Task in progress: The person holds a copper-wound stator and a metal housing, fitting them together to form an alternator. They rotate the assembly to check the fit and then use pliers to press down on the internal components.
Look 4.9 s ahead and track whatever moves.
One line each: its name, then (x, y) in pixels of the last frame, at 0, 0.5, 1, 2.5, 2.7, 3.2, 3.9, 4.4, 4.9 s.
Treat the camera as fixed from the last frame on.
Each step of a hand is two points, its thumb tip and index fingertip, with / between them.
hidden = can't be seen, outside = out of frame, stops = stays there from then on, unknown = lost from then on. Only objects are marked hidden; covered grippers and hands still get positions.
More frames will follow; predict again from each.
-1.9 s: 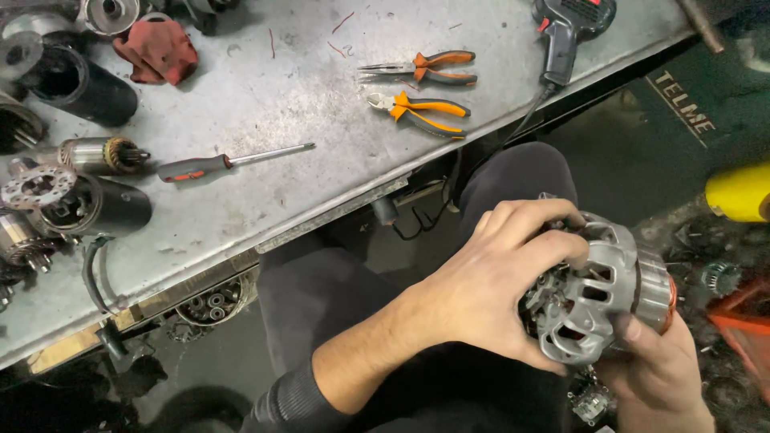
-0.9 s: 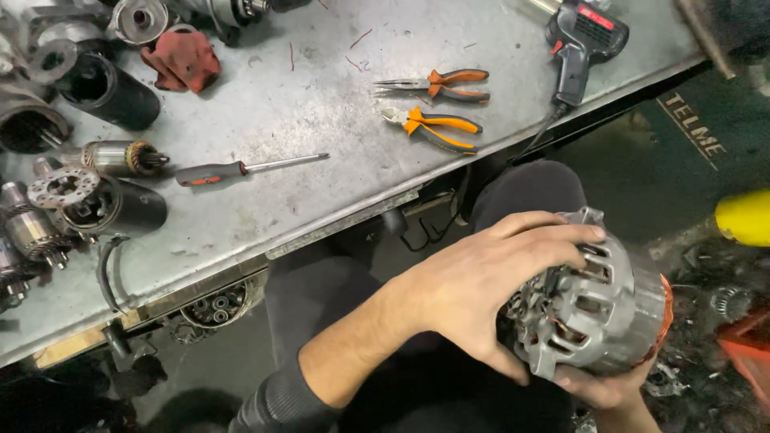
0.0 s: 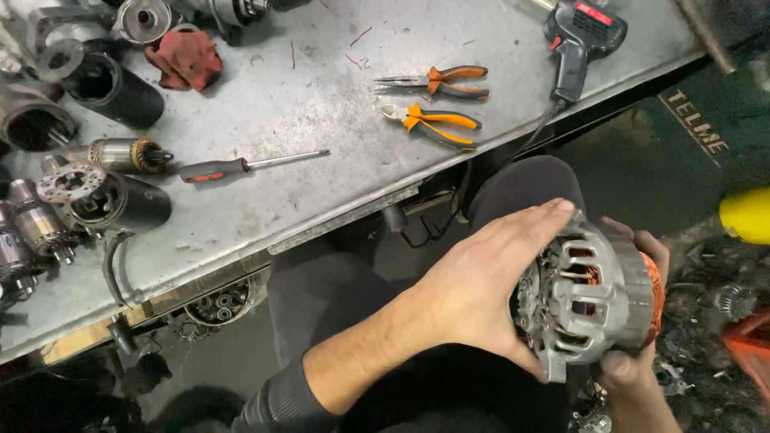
alternator housing with copper-wound stator: (587, 296) (587, 306) (589, 298) (602, 276) (607, 283) (590, 293) (533, 273) (570, 292) (446, 248)
left hand: (541, 376)/(561, 208) (535, 379)/(565, 234) (526, 373)/(569, 222) (563, 365)/(595, 208) (570, 370)/(601, 203) (518, 287)/(507, 194) (497, 281)/(493, 208) (539, 296)/(538, 221) (371, 202)/(416, 187)
right hand: (609, 351)/(640, 238) (600, 365)/(653, 250) (610, 352)/(672, 243) (602, 336)/(660, 233) (620, 330)/(674, 225) (663, 306)/(645, 242) (560, 302)/(558, 212) (614, 330)/(591, 240) (498, 230)/(463, 199)

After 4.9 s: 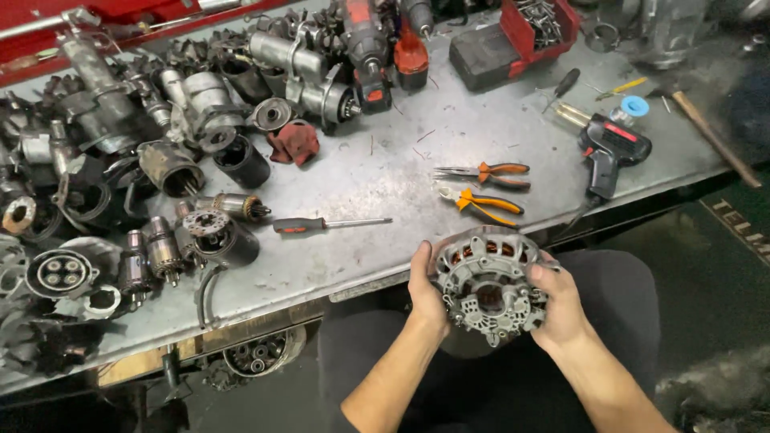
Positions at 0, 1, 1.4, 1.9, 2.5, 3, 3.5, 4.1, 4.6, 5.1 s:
alternator housing with copper-wound stator: (488, 285) (581, 290) (588, 316) (618, 332) (612, 327) (616, 320) (615, 319) (615, 310) (612, 318) (612, 302)
left hand: (426, 243)/(463, 235) (491, 273)/(526, 230) (510, 286)/(555, 255) (582, 316)/(584, 277) (602, 354)/(619, 323) (619, 353)/(627, 306) (626, 347)/(633, 304) (628, 347)/(623, 291) (580, 316)/(617, 295) (634, 333)/(630, 280)
right hand: (534, 267)/(503, 244) (688, 322)/(631, 235) (662, 368)/(647, 287) (665, 330)/(646, 286) (623, 284)/(615, 256) (676, 353)/(681, 314) (663, 334)/(666, 316) (641, 390)/(654, 320) (663, 409)/(637, 331) (686, 379)/(671, 300)

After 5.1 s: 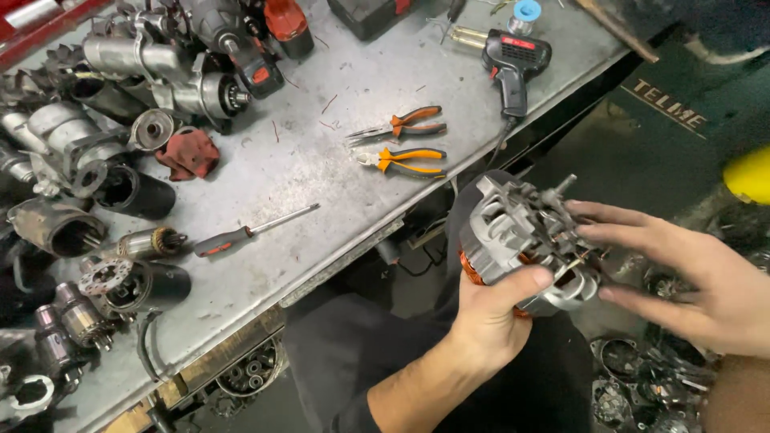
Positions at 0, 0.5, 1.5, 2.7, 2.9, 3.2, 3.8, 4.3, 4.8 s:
alternator housing with copper-wound stator: (527, 244) (518, 238) (516, 238) (513, 229) (515, 230) (513, 232) (512, 234) (504, 231) (498, 239)
left hand: (546, 274)/(538, 218) (510, 274)/(492, 233) (512, 297)/(522, 251) (530, 268)/(519, 212) (534, 269)/(519, 215) (535, 275)/(521, 212) (538, 280)/(520, 217) (514, 262)/(491, 210) (495, 270)/(482, 238)
right hand: (609, 297)/(580, 226) (553, 301)/(557, 216) (543, 299)/(543, 220) (548, 298)/(550, 219) (551, 298)/(553, 217) (554, 303)/(549, 228) (557, 242)/(549, 215) (526, 298)/(535, 229) (517, 311)/(515, 249)

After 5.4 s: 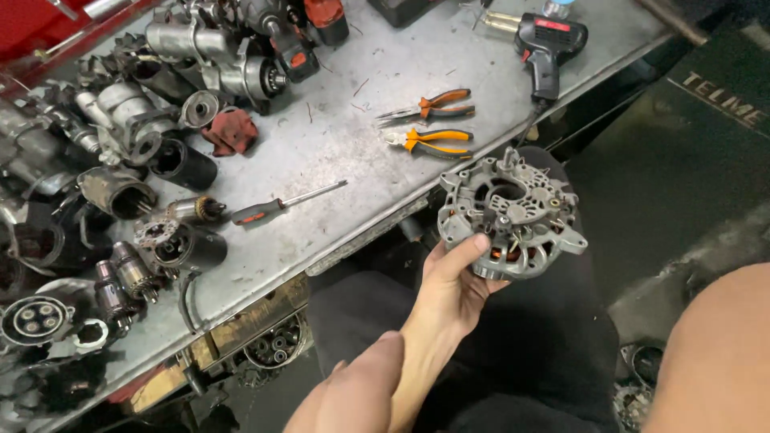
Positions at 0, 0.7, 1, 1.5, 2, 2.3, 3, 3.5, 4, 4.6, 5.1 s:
alternator housing with copper-wound stator: (508, 216) (481, 218) (465, 215) (458, 219) (465, 218) (464, 216) (457, 222) (457, 214) (455, 213) (441, 214) (391, 199)
left hand: (482, 239)/(485, 216) (442, 221)/(463, 202) (451, 235)/(461, 194) (461, 255)/(463, 200) (479, 268)/(469, 201) (482, 269)/(470, 200) (460, 278)/(481, 203) (462, 260)/(466, 191) (465, 261)/(460, 197) (451, 248)/(454, 199) (378, 200)/(386, 180)
right hand: (429, 417)/(436, 367) (513, 272)/(486, 190) (501, 258)/(475, 187) (503, 267)/(484, 193) (510, 265)/(503, 200) (510, 266)/(503, 202) (492, 277)/(499, 228) (492, 265)/(497, 202) (493, 262)/(497, 215) (479, 263)/(485, 214) (448, 135)/(454, 101)

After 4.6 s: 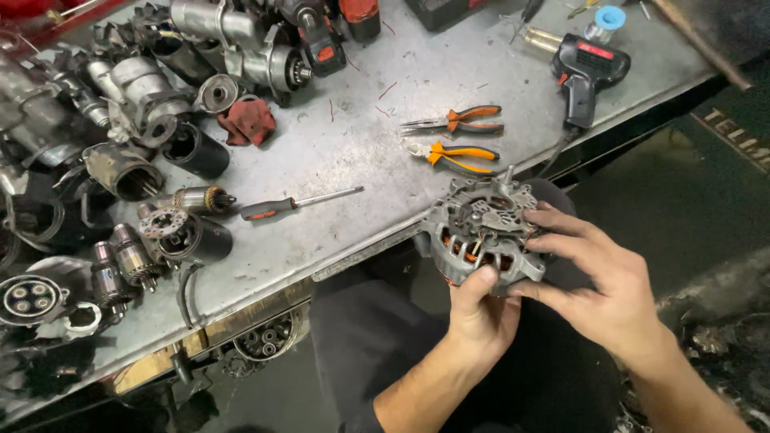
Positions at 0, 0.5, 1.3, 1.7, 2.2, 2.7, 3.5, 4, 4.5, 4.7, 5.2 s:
alternator housing with copper-wound stator: (484, 235) (423, 208) (399, 178) (399, 177) (401, 176) (401, 180) (401, 181) (400, 178) (403, 177) stops
yellow-handled cutting pliers: (446, 154) (446, 154) (455, 160) (489, 148) (480, 160) (467, 159) (463, 161) (468, 154) (463, 148) (465, 150) (468, 160)
left hand: (494, 274)/(497, 219) (410, 207)/(420, 186) (397, 184)/(388, 164) (401, 188)/(386, 169) (406, 197)/(391, 172) (406, 204)/(396, 180) (408, 205)/(397, 181) (410, 200)/(395, 179) (424, 196)/(397, 179) stops
right hand: (517, 291)/(532, 241) (490, 147)/(501, 113) (474, 188)/(470, 160) (493, 171)/(485, 143) (489, 183)/(480, 157) (477, 182)/(465, 159) (475, 184)/(463, 162) (490, 176)/(474, 149) (490, 171)/(481, 150) (491, 171)/(483, 151) (485, 178)/(485, 162)

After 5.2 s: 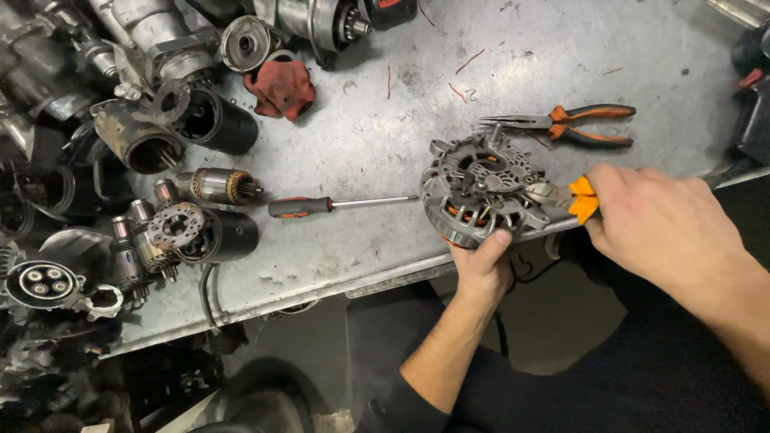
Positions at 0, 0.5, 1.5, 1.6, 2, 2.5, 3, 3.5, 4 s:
alternator housing with copper-wound stator: (484, 190) (490, 193) (489, 190) (486, 191) (458, 186) stops
yellow-handled cutting pliers: (590, 200) (612, 185) (607, 196) (618, 187) (580, 182) (562, 183) (560, 180) stops
left hand: (508, 236)/(474, 185) (522, 235)/(479, 186) (523, 235)/(481, 187) (515, 235)/(473, 186) (438, 220)/(441, 176) (445, 219)/(442, 172) stops
right hand: (604, 217)/(612, 191) (619, 209)/(627, 174) (625, 225)/(633, 193) (635, 218)/(641, 185) (600, 202)/(593, 164) (584, 200)/(573, 165) (585, 199)/(571, 163) (580, 190)/(558, 160) (565, 185)/(562, 164)

